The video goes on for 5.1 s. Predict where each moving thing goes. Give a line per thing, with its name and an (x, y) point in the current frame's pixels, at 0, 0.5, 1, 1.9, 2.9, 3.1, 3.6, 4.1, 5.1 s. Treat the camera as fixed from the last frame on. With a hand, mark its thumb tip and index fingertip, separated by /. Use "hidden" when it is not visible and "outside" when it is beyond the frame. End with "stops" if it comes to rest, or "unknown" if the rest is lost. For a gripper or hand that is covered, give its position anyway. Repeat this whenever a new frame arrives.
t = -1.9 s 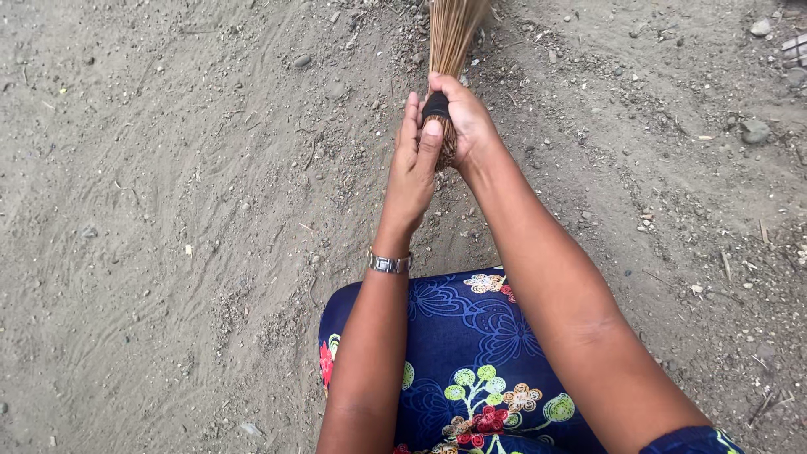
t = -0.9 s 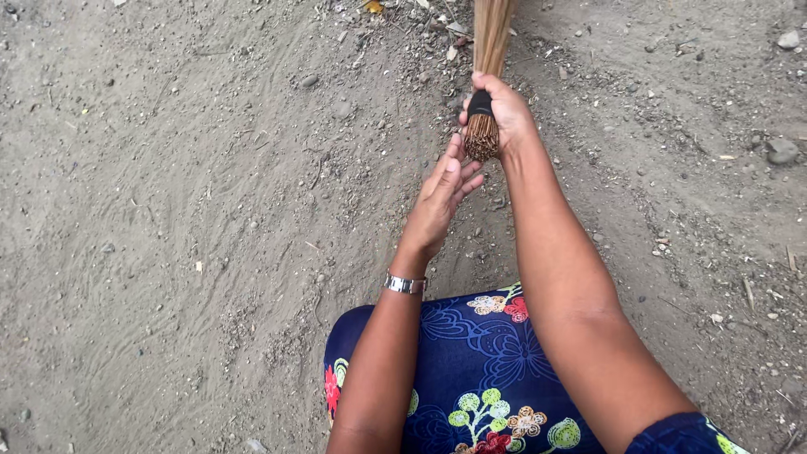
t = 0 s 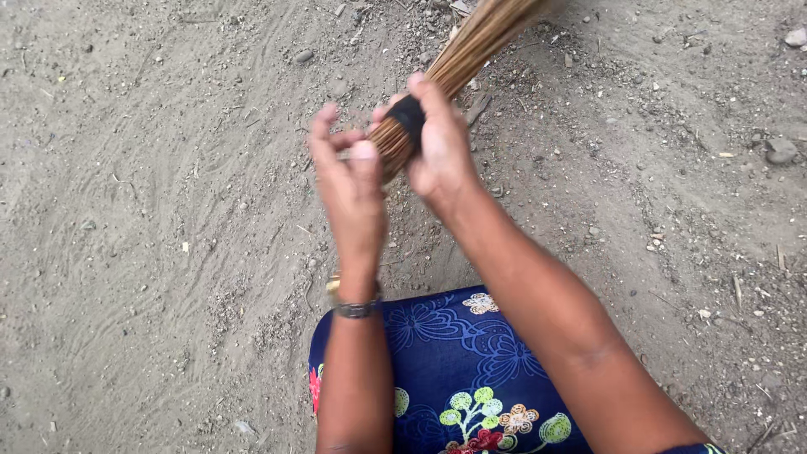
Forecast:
stick broom with black binding: (473, 44) (362, 70) (405, 83) (368, 86) (449, 96) (459, 103) (403, 66) (420, 55) (294, 102)
left hand: (361, 150)/(343, 118) (266, 188)/(270, 174) (333, 187)/(313, 162) (372, 188)/(334, 161) (390, 190)/(378, 154) (382, 197)/(374, 158) (411, 192)/(375, 145) (419, 192)/(393, 144) (256, 189)/(274, 139)
right hand: (413, 79)/(405, 92) (303, 120)/(293, 141) (346, 112)/(340, 128) (352, 110)/(345, 130) (409, 120)/(397, 138) (412, 123)/(394, 139) (392, 89)/(383, 108) (410, 62)/(403, 78) (275, 137)/(273, 151)

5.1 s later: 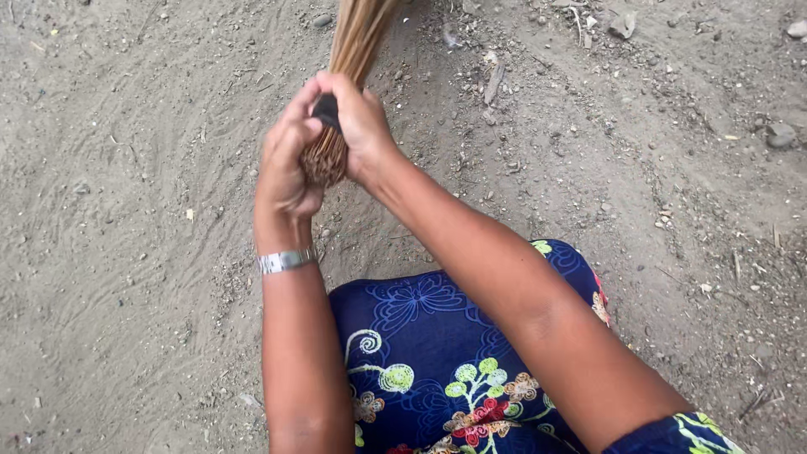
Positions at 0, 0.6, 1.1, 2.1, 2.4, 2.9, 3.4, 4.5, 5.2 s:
stick broom with black binding: (357, 40) (389, 90) (403, 66) (414, 21) (433, 11) outside (455, 23) outside outside
left hand: (317, 127)/(331, 80) (254, 161)/(289, 116) (314, 170)/(321, 118) (386, 121)/(370, 82) (407, 115)/(395, 71) (460, 84)/(425, 46) (509, 92)/(488, 73) outside outside/(536, 15)
right hand: (330, 80)/(324, 96) (327, 123)/(301, 129) (352, 115)/(332, 129) (380, 63)/(372, 82) (412, 54)/(406, 68) (435, 21)/(441, 22) (488, 69)/(492, 77) outside (541, 7)/(527, 34)

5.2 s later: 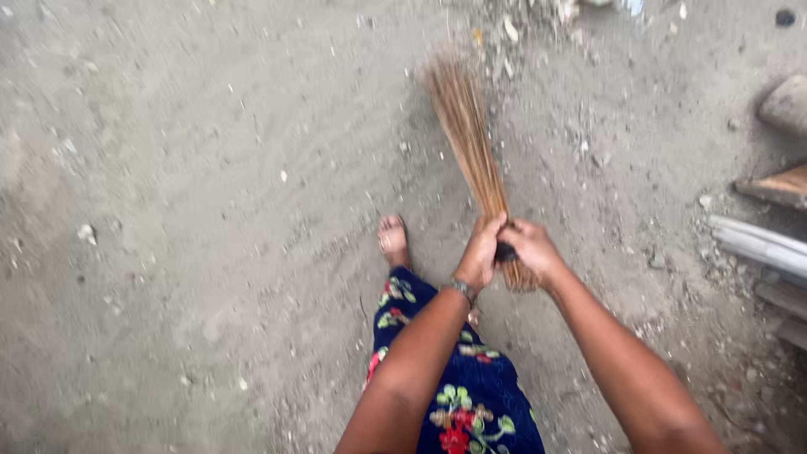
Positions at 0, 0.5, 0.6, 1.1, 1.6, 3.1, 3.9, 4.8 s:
stick broom with black binding: (477, 161) (367, 70) (359, 65) (435, 12) (223, 15) outside outside outside
left hand: (500, 214)/(504, 217) (409, 146)/(413, 151) (405, 135)/(410, 140) (456, 78)/(442, 69) (279, 64)/(281, 67) (373, 12)/(377, 9) outside outside
right hand: (499, 230)/(494, 231) (409, 173)/(403, 156) (405, 162)/(403, 149) (448, 83)/(447, 80) (281, 77)/(280, 50) (373, 30)/(376, 13) (357, 4)/outside outside

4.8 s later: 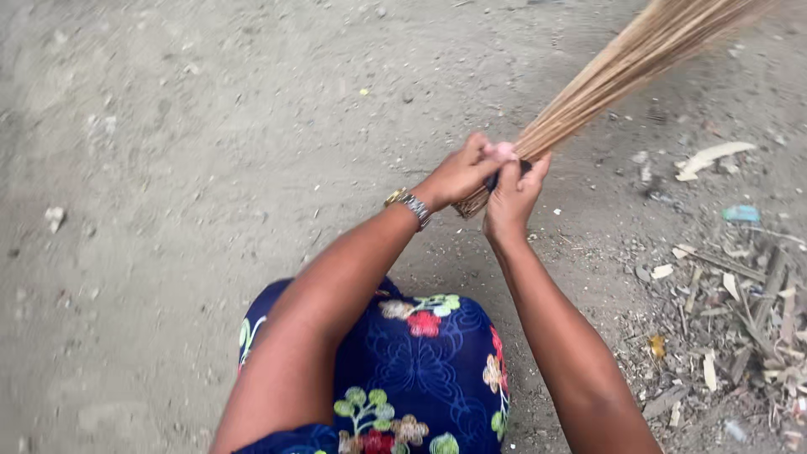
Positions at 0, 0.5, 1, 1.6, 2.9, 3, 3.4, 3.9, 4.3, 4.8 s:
stick broom with black binding: (593, 91) (313, 28) (232, 5) outside outside outside outside outside outside (498, 60)
left hand: (502, 155)/(492, 149) (334, 89)/(325, 81) (258, 80)/(254, 67) (296, 41)/(291, 24) outside outside (440, 22)/outside outside (445, 89)/(437, 48) (448, 135)/(451, 99)
right hand: (514, 151)/(547, 132) (353, 133)/(351, 135) (367, 133)/(369, 132) (351, 125)/(355, 131) (416, 117)/(412, 119) (432, 110)/(428, 112) (464, 137)/(461, 137) (465, 167)/(466, 167) (455, 142)/(453, 141) (479, 133)/(475, 134)

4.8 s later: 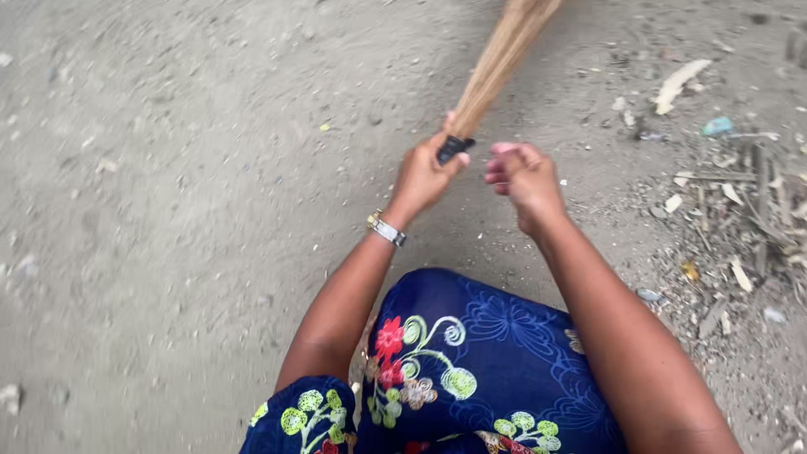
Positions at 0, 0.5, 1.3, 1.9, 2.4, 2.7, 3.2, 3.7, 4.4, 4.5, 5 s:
stick broom with black binding: (496, 66) (479, 125) (511, 68) (588, 48) (552, 77) (609, 61) (522, 111) (689, 154) (722, 182) (749, 165) (743, 247)
left hand: (464, 159)/(451, 119) (686, 258)/(673, 247) (559, 157)/(549, 158) (539, 164)/(522, 155) (545, 177)/(522, 178) (553, 170)/(544, 169) (562, 243)/(551, 208) (613, 241)/(613, 200) (654, 265)/(648, 247) (650, 264)/(642, 247) (631, 242)/(606, 239)
right hand: (500, 147)/(491, 148) (524, 224)/(532, 174) (557, 151)/(574, 127) (595, 120)/(614, 112) (580, 166)/(606, 141) (564, 172)/(588, 153) (590, 215)/(601, 172) (714, 276)/(748, 237) (767, 288)/(792, 252) (769, 266)/(802, 235) (806, 360)/outside

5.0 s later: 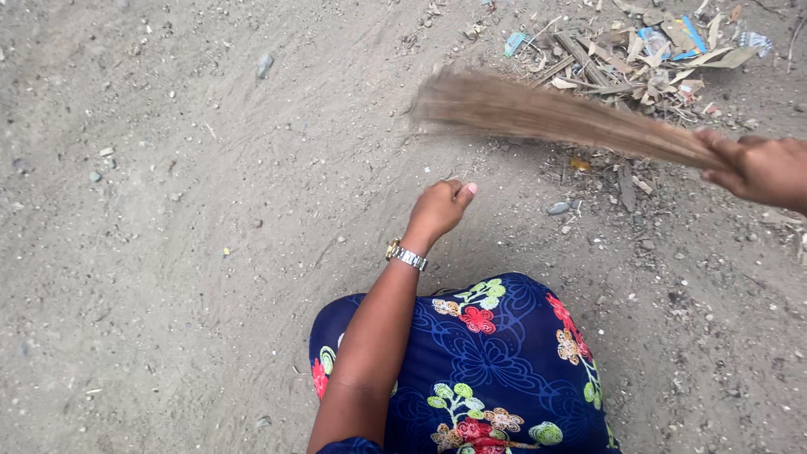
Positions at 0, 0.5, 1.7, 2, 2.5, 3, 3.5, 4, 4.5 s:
stick broom with black binding: (586, 124) (546, 78) (583, 115) (618, 189) (654, 158) (480, 171) (452, 152) (403, 106) (376, 93)
left hand: (474, 190)/(462, 198) (457, 192)/(448, 201) (472, 150)/(462, 163) (423, 117)/(419, 141) (445, 173)/(441, 176) (391, 224)/(418, 181) (350, 222)/(383, 182) (309, 178)/(328, 120) (276, 164)/(297, 122)
right hand: (697, 180)/(694, 133) (635, 142)/(638, 105) (646, 196)/(654, 170) (742, 217)/(757, 180) (632, 290)/(659, 267) (452, 187)/(445, 194) (407, 177)/(404, 182) (367, 134)/(378, 146) (343, 123)/(351, 135)

